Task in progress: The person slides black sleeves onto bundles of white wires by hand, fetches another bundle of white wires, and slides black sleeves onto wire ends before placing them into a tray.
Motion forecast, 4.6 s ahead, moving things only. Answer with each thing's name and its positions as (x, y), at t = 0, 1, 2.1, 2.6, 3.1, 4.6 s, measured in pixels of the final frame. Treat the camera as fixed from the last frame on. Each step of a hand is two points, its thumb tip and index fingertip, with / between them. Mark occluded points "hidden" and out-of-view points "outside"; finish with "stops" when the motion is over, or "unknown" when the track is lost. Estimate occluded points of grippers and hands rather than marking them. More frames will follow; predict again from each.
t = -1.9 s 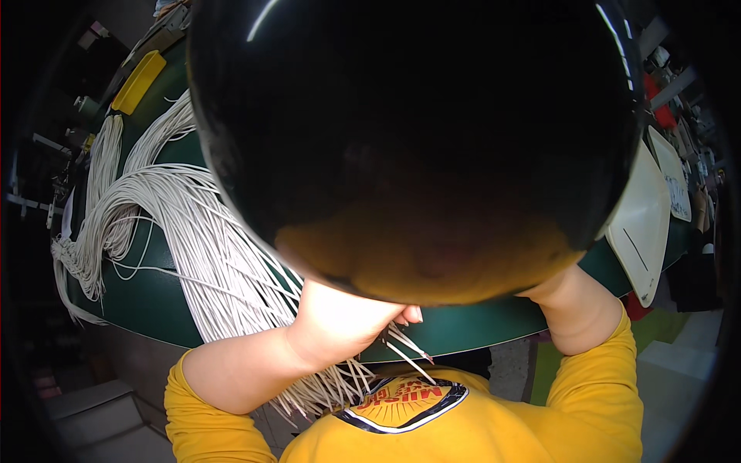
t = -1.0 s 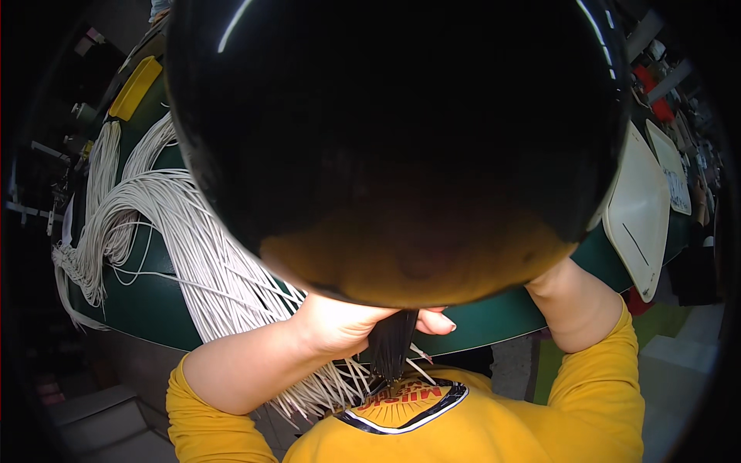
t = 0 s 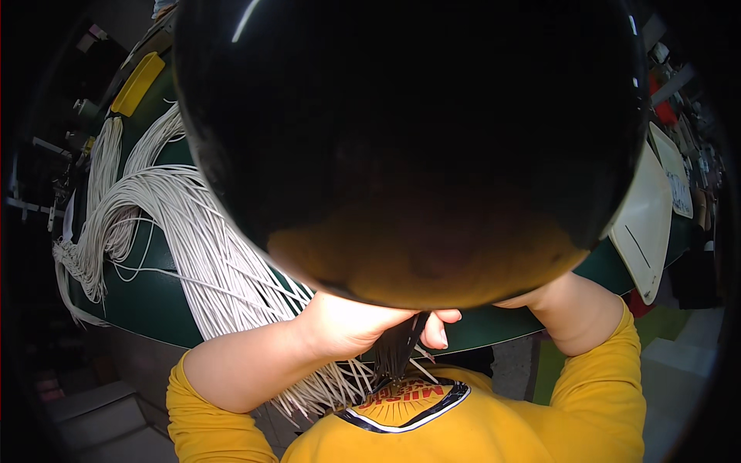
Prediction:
left hand: (435, 284)/(447, 261) (435, 280)/(451, 260) (438, 284)/(451, 268) (431, 278)/(458, 261) (432, 271)/(457, 264) (434, 286)/(466, 267)
right hand: (429, 266)/(409, 242) (455, 231)/(441, 190) (442, 249)/(435, 227) (451, 253)/(437, 241) (454, 252)/(436, 236) (443, 268)/(438, 251)

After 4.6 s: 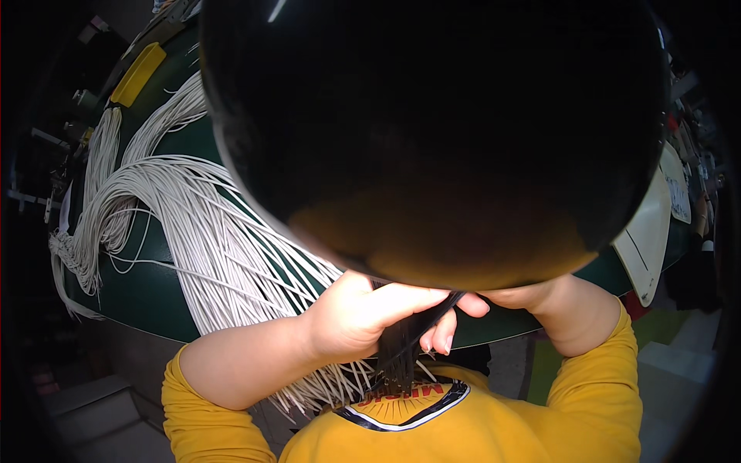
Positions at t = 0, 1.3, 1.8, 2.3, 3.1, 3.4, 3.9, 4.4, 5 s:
bundle of short black wires: (409, 323) (411, 322) (411, 323) (413, 321) (420, 317) (419, 316) (415, 315) (413, 299) (410, 306)
left hand: (439, 282)/(470, 263) (444, 289)/(472, 289) (443, 288)/(475, 288) (437, 274)/(463, 286) (431, 272)/(458, 272) unknown
right hand: (449, 263)/(444, 246) (438, 261)/(435, 246) (438, 264)/(439, 246) (443, 254)/(437, 234) (455, 252)/(453, 238) (447, 242)/(441, 232) (459, 241)/(448, 230) (572, 97)/(551, 87) (448, 259)/(414, 223)

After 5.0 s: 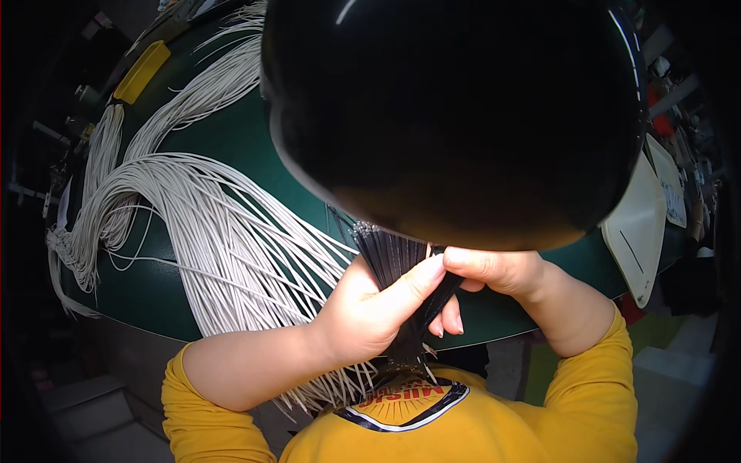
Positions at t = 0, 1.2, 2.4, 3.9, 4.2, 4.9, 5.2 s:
bundle of short black wires: (411, 301) (399, 280) (404, 285) (397, 288) (404, 291) (406, 294) (397, 292)
left hand: (436, 264)/(461, 264) (421, 242)/(452, 262) (415, 235)/(465, 257) unknown
right hand: (448, 255)/(414, 222) (435, 239)/(432, 228) (439, 242)/(440, 232) (433, 238)/(427, 225) (437, 234)/(431, 219) (438, 238)/(429, 225) (442, 241)/(430, 221)

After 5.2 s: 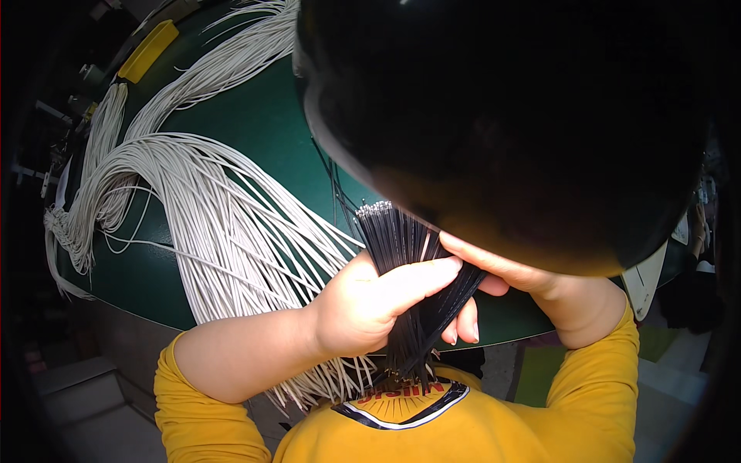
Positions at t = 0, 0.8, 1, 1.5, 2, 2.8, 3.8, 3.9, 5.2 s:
bundle of short black wires: (413, 292) (418, 293) (418, 292) (416, 296) (421, 296) (425, 298) (419, 302) (409, 303) (422, 270)
left hand: (451, 253)/(497, 282) (452, 256)/(492, 284) (459, 265)/(494, 294) (457, 270)/(490, 294) (453, 266)/(491, 294) (459, 268)/(497, 284) (454, 284)/(462, 291) (455, 285)/(459, 297) (425, 276)/(424, 301)
right hand: (466, 242)/(455, 219) (455, 242)/(446, 225) (453, 243)/(445, 230) (449, 242)/(439, 225) (450, 245)/(437, 222) (450, 244)/(432, 216) (423, 257)/(406, 234) (420, 255)/(406, 234) (404, 247)/(408, 216)

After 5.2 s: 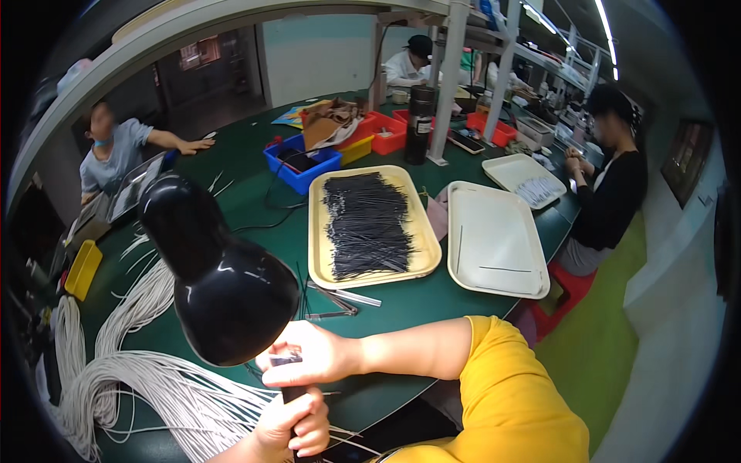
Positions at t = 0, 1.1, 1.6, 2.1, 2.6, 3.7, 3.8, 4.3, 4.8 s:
bundle of short black wires: (293, 391) (296, 415) (295, 418) (293, 419) (291, 416) (285, 419) (286, 420) (282, 414) (283, 404)
left hand: (300, 394)/(310, 407) (302, 376)/(321, 371) (299, 384)/(312, 375) (299, 382)/(316, 384) (292, 376)/(309, 388) (286, 383)/(287, 373) (294, 386)/(297, 380) (289, 383)/(293, 379) (303, 383)/(314, 386)
right hand: (270, 383)/(270, 369) (291, 357)/(287, 363) (296, 362)/(284, 357) (301, 356)/(291, 341) (304, 341)/(298, 326) (303, 337)/(293, 314) (303, 338)/(283, 325) (315, 322)/(293, 316) (297, 362)/(282, 346)

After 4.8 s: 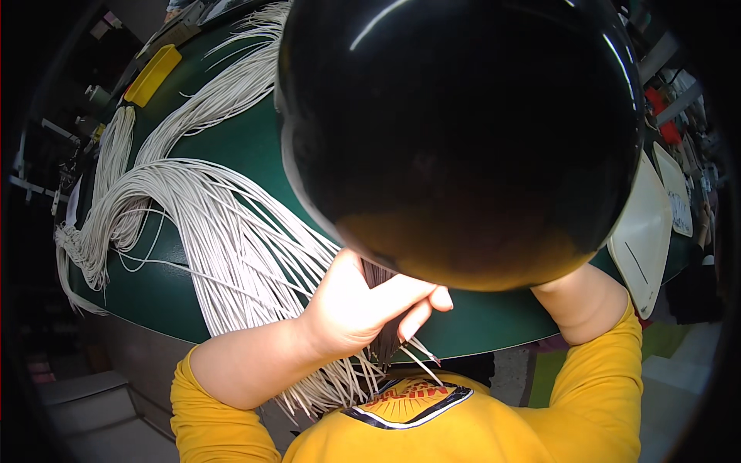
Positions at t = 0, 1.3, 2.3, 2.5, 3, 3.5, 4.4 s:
left hand: (429, 274)/(443, 286) (411, 258)/(442, 249) (412, 256)/(434, 257) (415, 250)/(440, 255) (431, 266)/(458, 260) (421, 260)/(458, 275) (420, 262)/(451, 259)

